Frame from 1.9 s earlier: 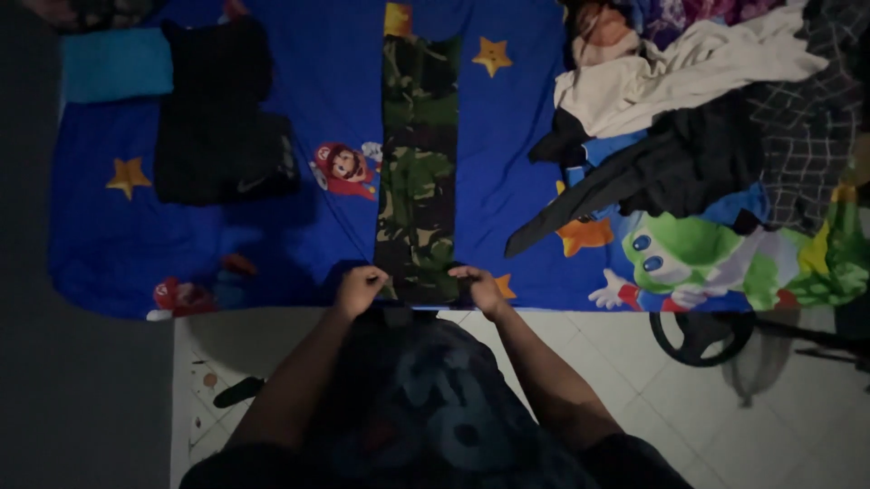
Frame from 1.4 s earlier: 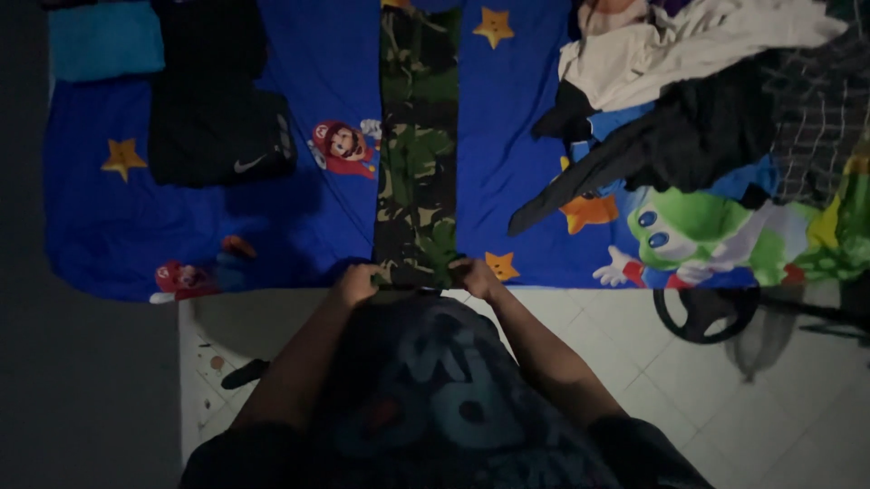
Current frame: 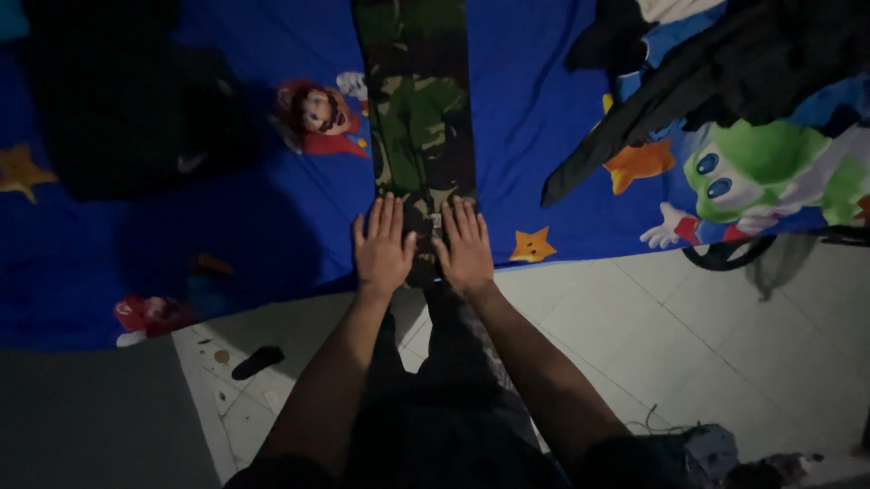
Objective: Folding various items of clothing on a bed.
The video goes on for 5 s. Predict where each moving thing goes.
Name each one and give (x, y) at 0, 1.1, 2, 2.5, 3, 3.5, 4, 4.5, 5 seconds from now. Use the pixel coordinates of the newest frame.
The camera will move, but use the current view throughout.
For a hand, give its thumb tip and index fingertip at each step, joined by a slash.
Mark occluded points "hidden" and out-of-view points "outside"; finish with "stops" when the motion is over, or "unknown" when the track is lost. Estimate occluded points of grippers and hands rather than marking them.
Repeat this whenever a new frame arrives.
camouflage garment: (420, 125) (422, 134) (461, 134) (446, 94) (453, 92) (456, 99) (464, 101) (465, 110) (472, 111)
left hand: (415, 231)/(399, 198) (395, 278)/(383, 271) (440, 272)/(428, 264) (416, 203)/(403, 181) (424, 234)/(411, 226) (419, 237)/(412, 232) (436, 252)/(440, 228) (429, 249)/(445, 220) (440, 253)/(456, 227)
right hand: (433, 237)/(443, 202) (471, 280)/(486, 271) (512, 260)/(507, 251) (497, 188)/(500, 184) (494, 218)/(501, 218) (520, 234)/(519, 221) (524, 269)/(510, 214) (518, 244)/(506, 211) (541, 256)/(523, 224)

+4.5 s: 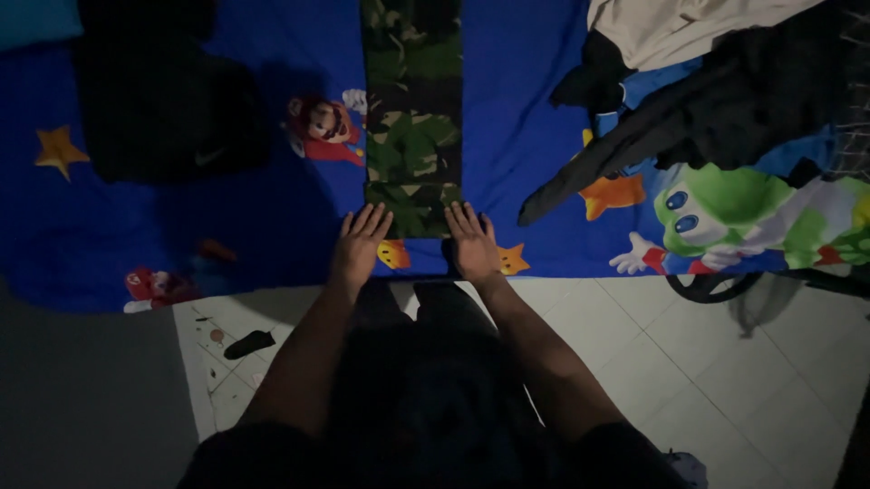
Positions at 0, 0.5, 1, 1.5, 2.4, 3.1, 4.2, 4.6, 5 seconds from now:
camouflage garment: (413, 109) (419, 110) (414, 123) (406, 106) (414, 89) (403, 94) (408, 84) (409, 97) (410, 134)
left hand: (374, 237)/(390, 210) (386, 242)/(402, 219) (390, 247)/(409, 228) (384, 230)/(393, 219) (384, 179)/(375, 175) (371, 186)/(365, 188) (404, 200)/(395, 145) (383, 194)/(394, 160) (386, 224)/(395, 197)
right hand: (455, 239)/(446, 207) (476, 251)/(460, 220) (498, 262)/(476, 226) (469, 240)/(464, 224) (463, 172)/(468, 171) (452, 182)/(469, 161) (451, 182)/(444, 147) (459, 189)/(449, 158) (472, 213)/(464, 190)

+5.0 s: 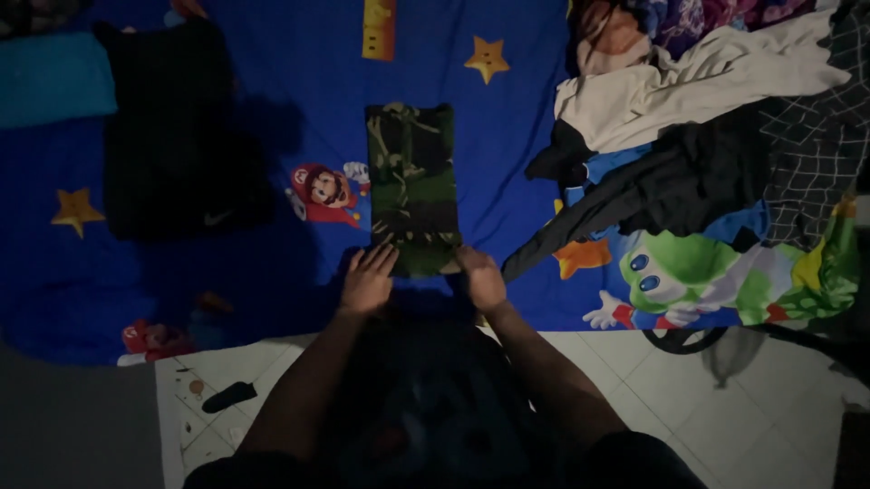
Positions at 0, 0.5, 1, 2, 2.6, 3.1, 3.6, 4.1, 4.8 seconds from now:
camouflage garment: (413, 190) (414, 160) (415, 153) (399, 147) (399, 131) (401, 108) (401, 111) (406, 108) (395, 110)
left hand: (390, 275)/(399, 249) (387, 211)/(371, 199) (372, 206)/(371, 215) (371, 196)/(395, 164) (358, 114)/(345, 112) (400, 110)/(403, 84) (402, 113)/(396, 83) (407, 116)/(377, 81) (308, 135)/(295, 99)
right hand: (471, 263)/(463, 241) (457, 197)/(469, 194) (468, 204)/(466, 195) (444, 197)/(436, 176) (445, 126)/(449, 112) (416, 133)/(406, 93) (405, 136)/(412, 94) (408, 134)/(436, 87) (358, 157)/(371, 98)

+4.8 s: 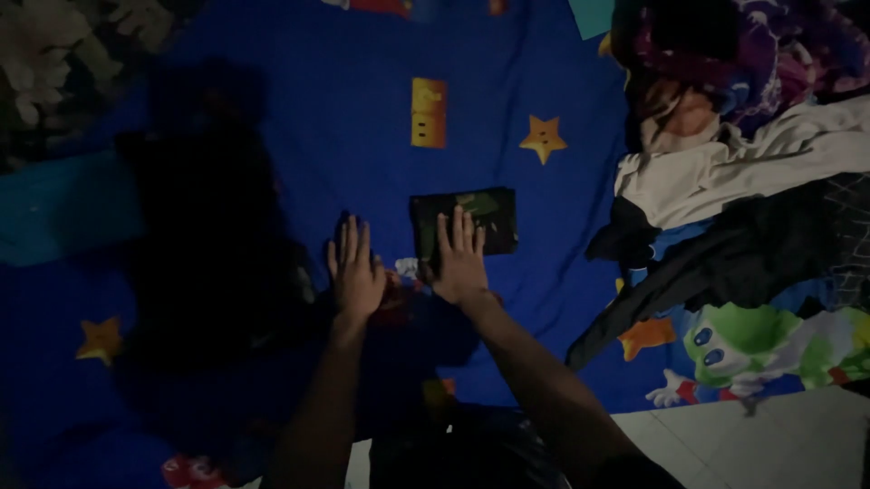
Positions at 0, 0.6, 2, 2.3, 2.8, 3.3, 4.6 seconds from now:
camouflage garment: (465, 224) (476, 210) (486, 222) (479, 233) (473, 263) (468, 293) (288, 385)
left hand: (376, 255)/(364, 221) (386, 277)/(389, 243) (461, 201)/(442, 189) (458, 212)/(437, 204) (453, 256)/(440, 259) (440, 301)/(417, 291) (251, 434)/(224, 408)
right hand: (425, 271)/(441, 215) (472, 222)/(481, 197) (535, 212)/(547, 216) (521, 232)/(526, 238) (523, 252)/(526, 257) (516, 300)/(513, 281) (324, 403)/(296, 391)

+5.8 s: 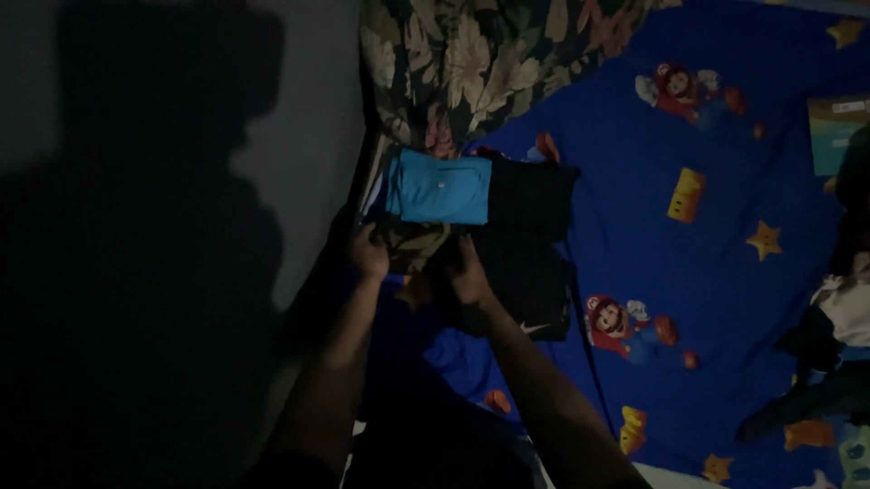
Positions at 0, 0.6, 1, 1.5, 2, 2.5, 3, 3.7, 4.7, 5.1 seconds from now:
camouflage garment: (415, 247) (400, 232) (417, 251) stops
left hand: (377, 232)/(375, 220) (387, 219)/(381, 196) (414, 229)/(418, 183) (418, 208)/(432, 184) (424, 234)/(427, 190) (465, 344)/(484, 317) (504, 385)/(505, 354) (552, 444)/(563, 424) (728, 436)/(741, 423) (741, 415)/(753, 409)
right hand: (464, 272)/(462, 231) (438, 252)/(439, 227) (429, 258)/(446, 196) (452, 231)/(442, 189) (502, 334)/(498, 293) (509, 357)/(513, 328) (585, 424)/(580, 382) (645, 484)/(645, 458) (803, 472)/(799, 459) outside/(869, 439)

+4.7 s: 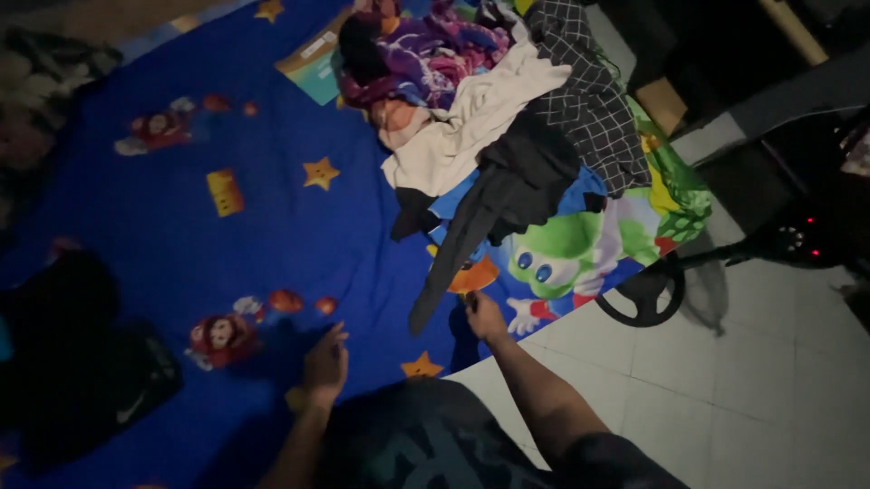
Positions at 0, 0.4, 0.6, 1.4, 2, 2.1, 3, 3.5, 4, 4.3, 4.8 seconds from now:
dark gray garment: (500, 190) (500, 190) (500, 189) (453, 237) (426, 274) (423, 280) (330, 360) (322, 333) (315, 313) (315, 313) (305, 298)
left hand: (339, 341)/(343, 322) (365, 312)/(369, 300) (372, 302)/(373, 282) (378, 283)/(379, 266) (379, 323)/(374, 305) (371, 328)/(367, 312) (270, 345)/(269, 352) (251, 323)/(246, 322) (231, 320)/(221, 303) (298, 363)/(294, 352) (357, 340)/(338, 324)
right hand: (465, 306)/(466, 297) (508, 239)/(509, 236) (530, 181)/(543, 167) (434, 249)/(436, 248) (377, 309)/(382, 307) (365, 318)/(371, 316) (331, 335)/(340, 337) (330, 286)/(335, 278) (393, 269)/(388, 269) (388, 337)/(393, 320) (342, 305)/(341, 302)

